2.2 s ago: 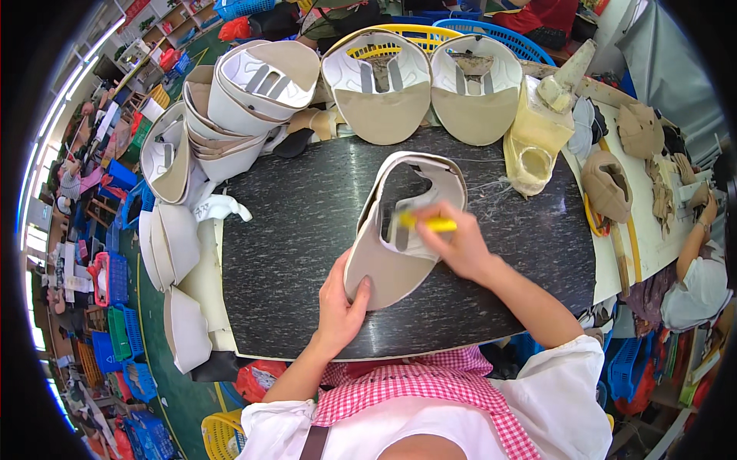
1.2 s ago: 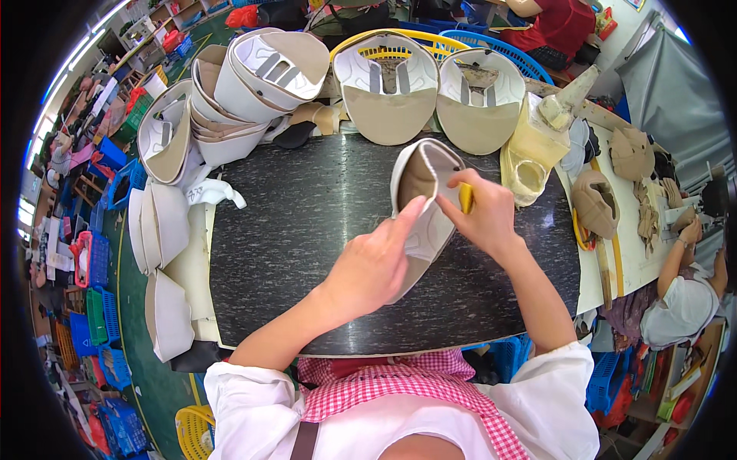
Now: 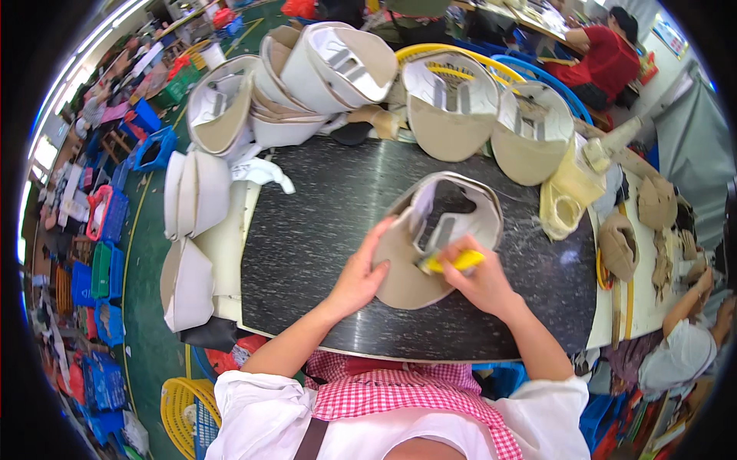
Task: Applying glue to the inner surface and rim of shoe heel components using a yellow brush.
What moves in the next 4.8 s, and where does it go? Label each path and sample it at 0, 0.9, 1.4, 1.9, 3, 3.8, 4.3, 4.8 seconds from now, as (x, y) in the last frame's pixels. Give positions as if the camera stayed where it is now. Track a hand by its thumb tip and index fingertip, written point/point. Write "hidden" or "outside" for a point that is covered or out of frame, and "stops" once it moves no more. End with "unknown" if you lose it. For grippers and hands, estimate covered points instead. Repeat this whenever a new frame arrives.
yellow glue brush: (454, 262) (367, 102) (408, 249) (568, 208) (478, 191) (578, 222) (459, 220) (587, 230)
beige and white shoe upper: (435, 239) (264, 205) stops
beige and white shoe upper: (346, 66) (345, 65) (395, 179) (455, 172) (458, 194) (457, 199) (463, 201) (483, 180)
left hand: (384, 262)/(392, 214) (314, 221)/(314, 190) (367, 204)/(352, 155) (394, 207)/(380, 152) (432, 217)/(423, 170) (479, 173)/(463, 156) (479, 168)/(472, 154) (453, 180)/(453, 126)
right hand: (444, 267)/(450, 256) (348, 89)/(348, 88) (390, 258)/(389, 236) (567, 203)/(572, 210) (471, 185)/(471, 189) (580, 216)/(578, 217) (451, 220)/(453, 217) (583, 220)/(581, 221)

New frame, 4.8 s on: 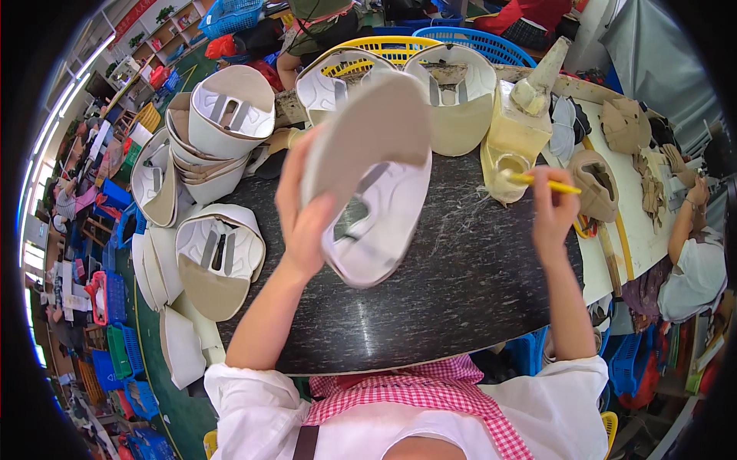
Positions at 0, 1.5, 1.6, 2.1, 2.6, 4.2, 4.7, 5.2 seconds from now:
yellow glue brush: (544, 183) (479, 208) (467, 217) (451, 256) (503, 207) (440, 287) (512, 256) (512, 247)
beige and white shoe upper: (368, 178) (412, 225) (414, 235) (396, 270) (410, 256) (387, 266) (353, 126) (344, 130)
left hand: (333, 192)/(330, 132) (411, 257)/(402, 231) (407, 263)/(393, 234) (376, 346)/(359, 282) (392, 314)/(395, 225) (351, 312)/(339, 285) (293, 152)/(288, 113) (200, 112)/(201, 101)
right hand: (536, 173)/(533, 175) (469, 204)/(471, 203) (458, 219)/(460, 215) (434, 262)/(438, 252) (499, 201)/(506, 205) (424, 298)/(424, 285) (518, 243)/(515, 247) (518, 236)/(514, 240)

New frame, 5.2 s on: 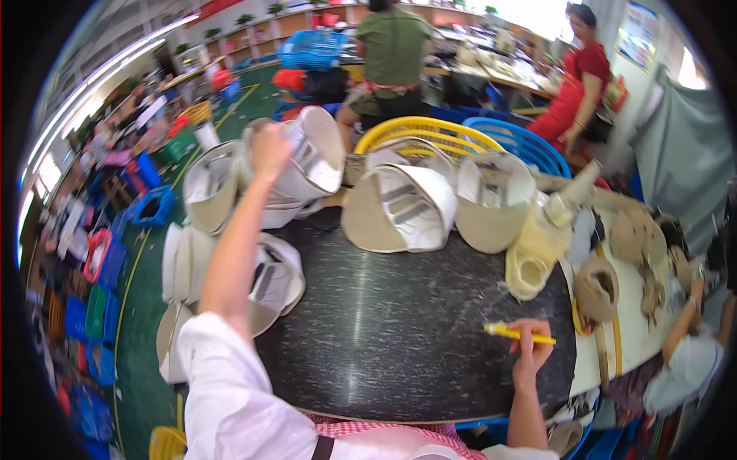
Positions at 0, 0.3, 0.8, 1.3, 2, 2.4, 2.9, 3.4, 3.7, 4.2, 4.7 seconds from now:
yellow glue brush: (519, 335) (550, 271) (496, 317) (454, 330) (444, 317) (426, 355) (552, 267) (460, 297) (441, 314) (472, 313) (543, 281)
beige and white shoe upper: (309, 153) (377, 208) (415, 303) (417, 305) (408, 310) (410, 312) (433, 299) (432, 288) (415, 299) (438, 296) (420, 304)
left hand: (281, 140)/(284, 130) (320, 186)/(324, 165) (382, 290)/(380, 257) (395, 297)/(395, 268) (430, 275)/(408, 281) (435, 287)/(431, 265) (422, 339)/(412, 275) (416, 320)/(407, 262) (403, 345)/(396, 297) (425, 331)/(430, 263) (412, 365)/(414, 329)
right hand: (527, 326)/(522, 329) (547, 266)/(550, 268) (501, 306)/(495, 310) (447, 324)/(451, 324) (432, 318)/(438, 313) (418, 361)/(419, 351) (546, 261)/(547, 271) (456, 295)/(456, 296) (434, 317)/(436, 309) (465, 309)/(465, 310) (540, 276)/(540, 280)

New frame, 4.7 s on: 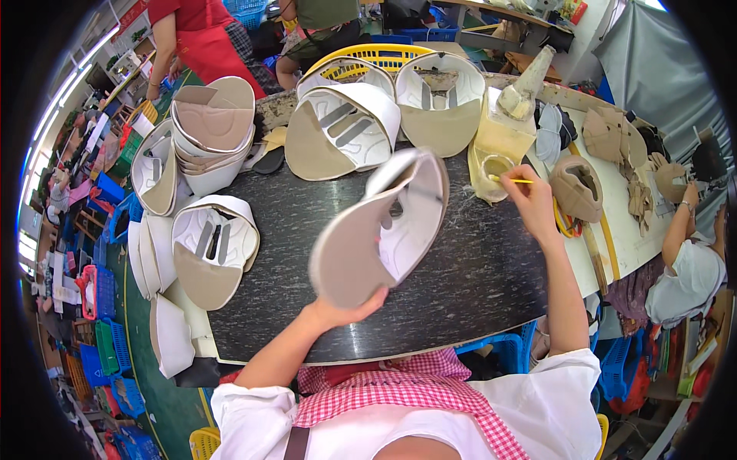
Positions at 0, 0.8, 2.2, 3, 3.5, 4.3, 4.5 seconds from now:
yellow glue brush: (512, 181) (426, 267) (479, 239) (487, 214) (526, 161) (424, 227) (392, 205)
beige and white shoe upper: (380, 228) (372, 248) (281, 205) (278, 174) stops
beige and white shoe upper: (170, 335) (170, 335) (170, 335) (127, 340) (326, 249) (378, 198) (379, 197)
left hand: (386, 296)/(379, 256) (337, 294)/(327, 268) (248, 231)/(238, 211) (130, 339)/(120, 339) (310, 264)/(299, 243) (353, 232)/(339, 176) (352, 228)/(342, 175)
right hand: (507, 175)/(508, 180) (418, 264)/(425, 258) (488, 225)/(483, 231) (496, 203)/(489, 212) (516, 160)/(526, 165) (422, 231)/(421, 224) (386, 210)/(391, 205)

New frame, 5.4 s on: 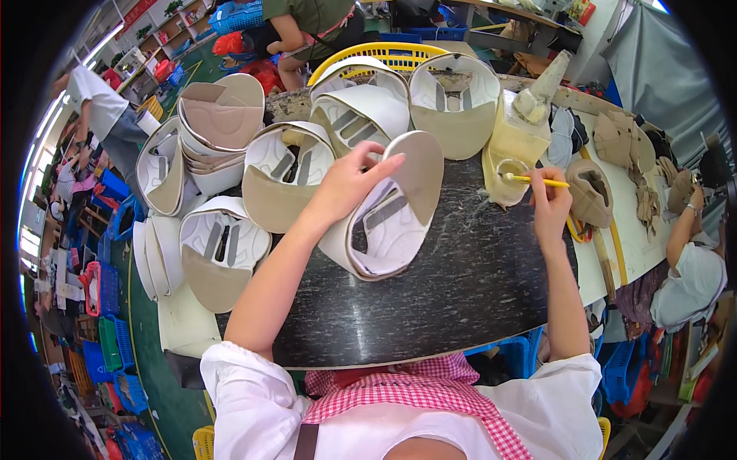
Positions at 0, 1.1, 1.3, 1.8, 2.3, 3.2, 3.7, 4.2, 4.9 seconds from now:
yellow glue brush: (537, 181) (388, 286) (379, 290) (539, 218) (460, 223) (539, 197) (435, 210) (421, 246) (446, 255)
beige and white shoe upper: (386, 207) (367, 244) (379, 244) (299, 200) (395, 219) (392, 206) (369, 231) (373, 244) (378, 235)
left hand: (396, 162)/(386, 155) (345, 289)/(342, 244) (369, 260)/(361, 207) (296, 286)/(318, 225) (399, 267)/(389, 235) (385, 252)/(384, 228) (346, 282)/(347, 269) (349, 304)/(343, 284) (354, 289)/(345, 266)
right hand: (533, 170)/(532, 176) (381, 297)/(384, 282) (375, 300)/(377, 283) (542, 207)/(537, 210) (458, 226)/(459, 219) (532, 188)/(531, 193) (427, 211)/(433, 205) (406, 253)/(406, 246) (444, 256)/(441, 254)

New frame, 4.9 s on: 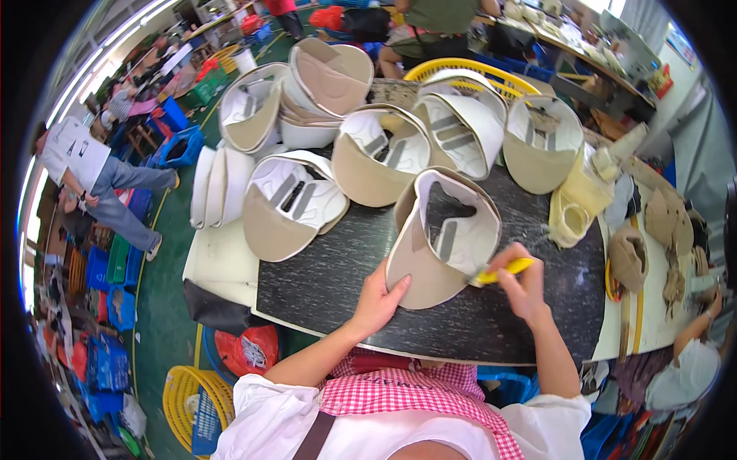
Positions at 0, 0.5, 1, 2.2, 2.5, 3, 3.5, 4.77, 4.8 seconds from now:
yellow glue brush: (502, 271) (562, 226) (547, 234) (583, 215) (614, 232) (517, 234) (517, 233) (502, 252) (492, 265)
beige and white shoe upper: (442, 237) (230, 266) (215, 256) stops
stack of beige and white shoe uppers: (221, 185) (221, 185) (221, 182) (369, 229) (360, 213) stops
beige and white shoe upper: hidden (196, 188) (197, 186) (388, 220) (424, 192) (483, 217) (478, 220) (498, 212) (498, 210)
left hand: (409, 278)/(406, 254) (184, 273)/(183, 249) (255, 176)/(231, 161) (365, 193)/(375, 174) (363, 168)/(369, 151) (466, 191)/(478, 165) (471, 196)/(477, 170) (474, 233)/(479, 176) (471, 235)/(477, 181)
right hand: (499, 271)/(498, 269) (574, 215)/(565, 224) (561, 221)/(559, 230) (586, 207)/(588, 211) (617, 219)/(612, 227) (513, 231)/(512, 231) (511, 226)/(514, 229) (495, 255)/(497, 248) (483, 265)/(486, 257)

